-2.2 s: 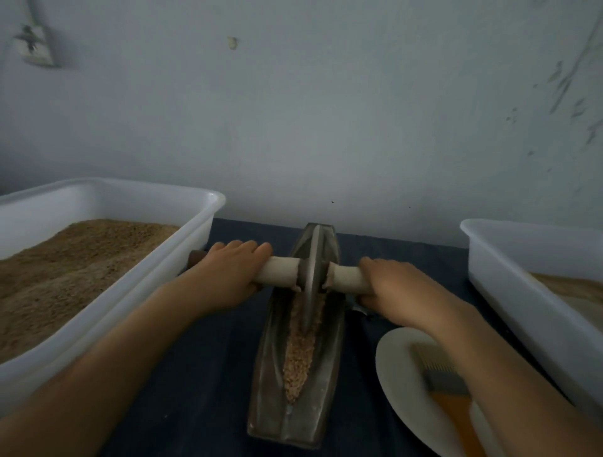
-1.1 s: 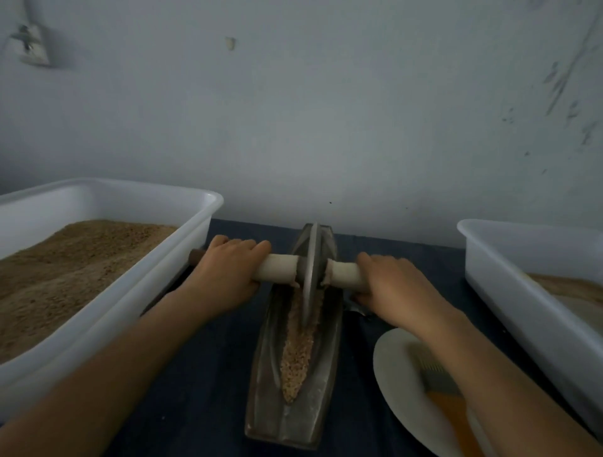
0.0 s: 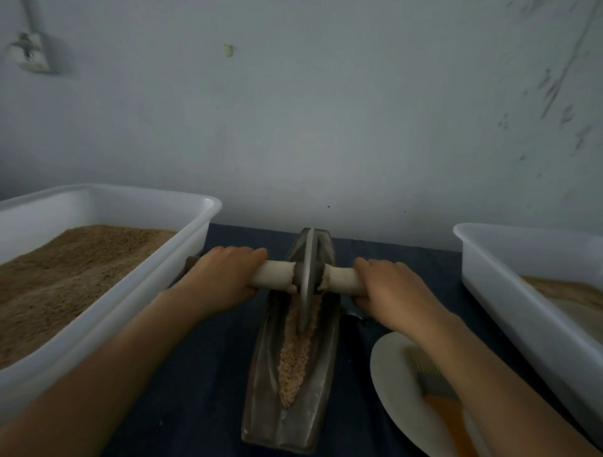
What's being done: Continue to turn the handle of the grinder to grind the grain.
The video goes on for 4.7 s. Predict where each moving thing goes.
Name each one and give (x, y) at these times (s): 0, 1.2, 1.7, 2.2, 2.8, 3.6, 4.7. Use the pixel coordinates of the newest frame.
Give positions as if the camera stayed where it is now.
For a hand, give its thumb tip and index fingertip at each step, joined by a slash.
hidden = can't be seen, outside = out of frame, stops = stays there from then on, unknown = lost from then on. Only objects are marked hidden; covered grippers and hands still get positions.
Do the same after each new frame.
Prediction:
metal grinding wheel with wooden axle handle: (308, 278) (306, 288) (306, 291) (309, 277) (304, 288) (304, 313) (300, 308)
left hand: (265, 282)/(269, 262) (259, 299)/(267, 276) (256, 302)/(266, 280) (270, 283)/(273, 258) (258, 301)/(262, 281) (242, 326)/(257, 302) (241, 324)/(258, 301)
right hand: (351, 290)/(354, 277) (352, 307)/(354, 293) (353, 311)/(356, 297) (347, 292)/(354, 276) (348, 299)/(351, 282) (357, 347)/(363, 330) (352, 335)/(357, 319)

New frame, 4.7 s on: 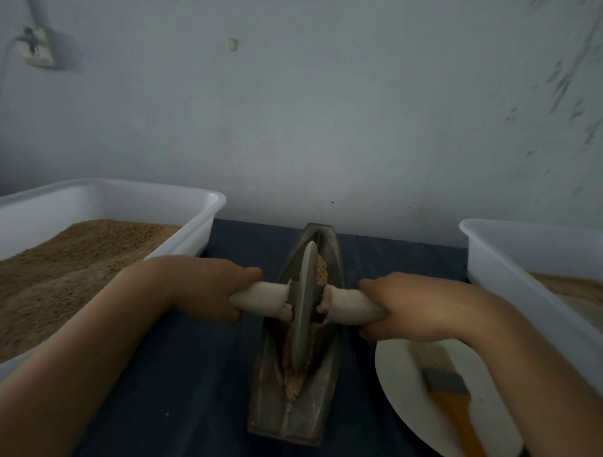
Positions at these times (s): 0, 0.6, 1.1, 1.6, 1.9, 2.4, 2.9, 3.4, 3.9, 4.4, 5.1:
metal grinding wheel with wooden axle handle: (305, 302) (314, 268) (307, 303) (313, 265) (309, 294) (313, 273) (311, 286) (310, 286) (313, 276) (309, 292) (311, 293)
left hand: (246, 317)/(263, 296) (272, 272)/(279, 248) (249, 319)/(264, 297) (271, 269)/(278, 246) (255, 307)/(272, 283) (266, 276)/(274, 255) (261, 296)/(275, 270) (259, 295)/(271, 273) (266, 281)/(277, 256) (255, 304)/(268, 284) (255, 305)/(273, 280)
right hand: (357, 330)/(362, 314) (355, 279)/(358, 265) (358, 332)/(362, 316) (354, 275)/(356, 260) (353, 317)/(361, 302) (350, 287)/(358, 275) (351, 306)/(357, 291) (353, 307)/(362, 293) (352, 292)/(359, 279) (353, 316)/(362, 302) (353, 317)/(362, 303)

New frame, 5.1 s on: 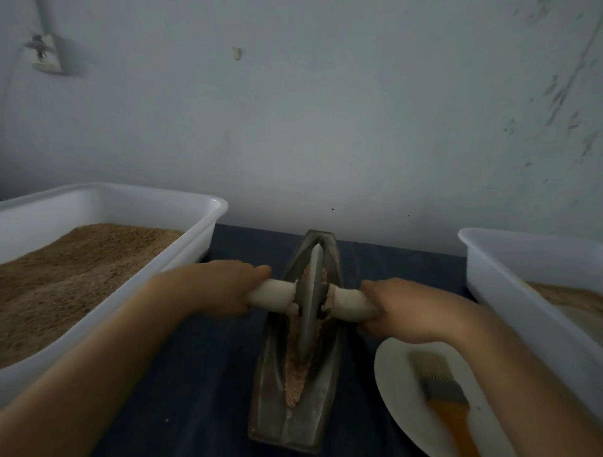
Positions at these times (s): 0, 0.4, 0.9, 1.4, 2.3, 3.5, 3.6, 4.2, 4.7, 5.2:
metal grinding wheel with wooden axle handle: (311, 300) (310, 294) (314, 281) (306, 300) (306, 311) (308, 298) (312, 287) (309, 302) (311, 287) (311, 286)
left hand: (256, 311)/(274, 286) (257, 304)/(271, 282) (266, 286)/(277, 263) (253, 317)/(269, 292) (247, 325)/(262, 301) (255, 310)/(270, 290) (262, 293)/(273, 272) (256, 311)/(272, 293) (261, 293)/(271, 272) (263, 292)/(274, 270)
right hand: (353, 325)/(362, 310) (350, 321)/(360, 307) (351, 300)/(358, 286) (350, 323)/(360, 309) (351, 340)/(358, 323) (351, 323)/(358, 308) (351, 304)/(358, 292) (353, 329)/(359, 314) (349, 304)/(357, 291) (352, 303)/(357, 291)

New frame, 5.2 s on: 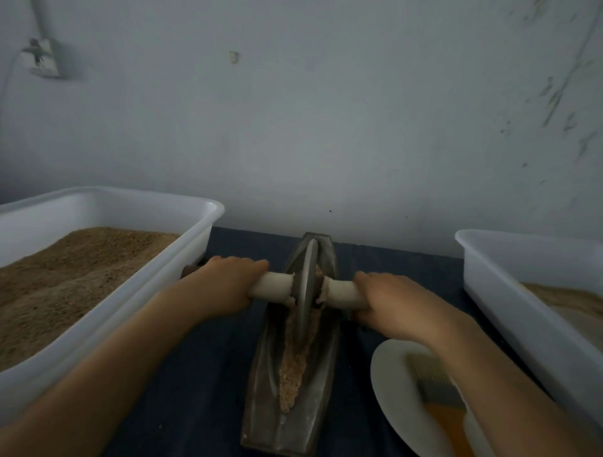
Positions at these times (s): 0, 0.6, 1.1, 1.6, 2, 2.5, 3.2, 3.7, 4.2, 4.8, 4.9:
metal grinding wheel with wooden axle handle: (307, 289) (309, 284) (307, 296) (309, 293) (311, 279) (303, 312) (308, 293) (307, 295) (310, 288) (306, 293) (309, 281)
left hand: (259, 295)/(270, 273) (261, 288)/(271, 266) (255, 303)/(271, 280) (255, 299)/(268, 279) (265, 280)/(274, 256) (243, 324)/(263, 306) (258, 300)/(272, 275) (252, 306)/(267, 284) (260, 293)/(273, 270) (256, 299)/(269, 279) (261, 284)/(270, 265)
right hand: (348, 306)/(353, 293) (347, 300)/(355, 287) (347, 317)/(354, 303) (345, 313)/(355, 299) (351, 290)/(354, 276) (346, 341)/(358, 323) (349, 308)/(353, 295) (347, 316)/(355, 303) (346, 303)/(354, 291) (344, 310)/(353, 299) (347, 294)/(352, 282)

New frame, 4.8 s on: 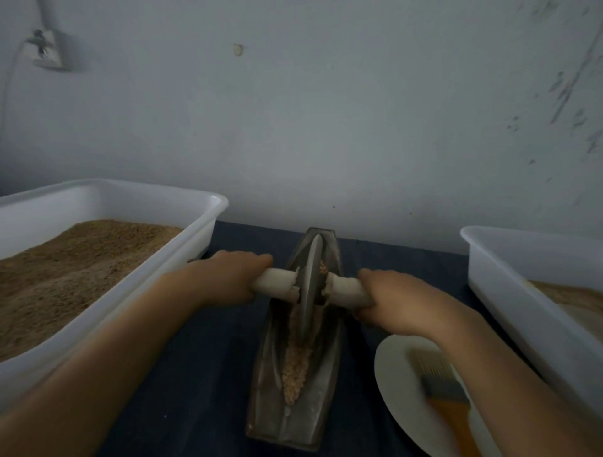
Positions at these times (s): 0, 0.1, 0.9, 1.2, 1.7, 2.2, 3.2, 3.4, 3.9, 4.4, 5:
metal grinding wheel with wooden axle handle: (310, 287) (313, 276) (308, 305) (316, 272) (309, 303) (314, 278) (311, 285) (315, 266) (309, 301) (314, 278) (309, 301)
left hand: (260, 293)/(273, 273) (265, 278)/(274, 259) (248, 316)/(267, 295) (267, 275)/(277, 251) (250, 315)/(271, 295) (263, 282)/(274, 259) (262, 286)/(274, 268) (273, 267)/(280, 247) (255, 314)/(270, 291) (268, 282)/(276, 258) (257, 312)/(272, 287)
right hand: (348, 305)/(357, 294) (351, 289)/(357, 277) (351, 333)/(360, 318) (352, 284)/(355, 271) (350, 329)/(358, 312) (346, 288)/(355, 276) (348, 301)/(355, 287) (354, 277)/(357, 263) (351, 324)/(360, 309) (350, 289)/(355, 275) (348, 326)/(359, 309)

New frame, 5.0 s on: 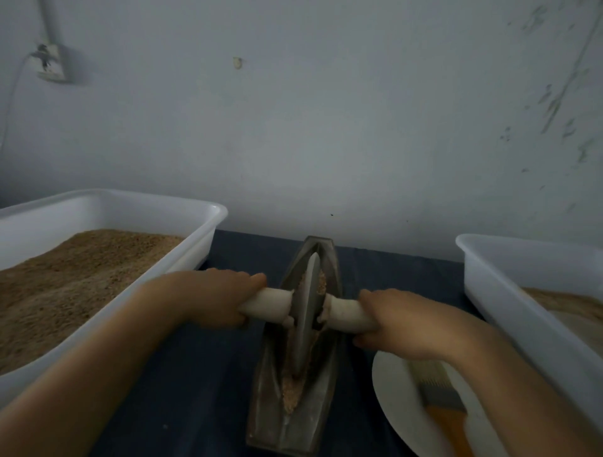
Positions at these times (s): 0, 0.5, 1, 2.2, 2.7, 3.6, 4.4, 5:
metal grinding wheel with wooden axle handle: (307, 309) (312, 287) (310, 295) (307, 312) (312, 282) (306, 308) (303, 314) (314, 275)
left hand: (256, 321)/(271, 296) (267, 292)/(273, 269) (266, 304)/(276, 277) (252, 325)/(268, 299) (269, 286)/(276, 263) (254, 322)/(270, 301) (249, 329)/(268, 306) (272, 277)/(279, 255)
right hand: (346, 334)/(356, 317) (346, 299)/(354, 285) (348, 311)/(351, 295) (350, 338)/(359, 323) (347, 299)/(357, 286) (347, 330)/(354, 315) (351, 339)/(354, 321) (355, 287)/(355, 273)

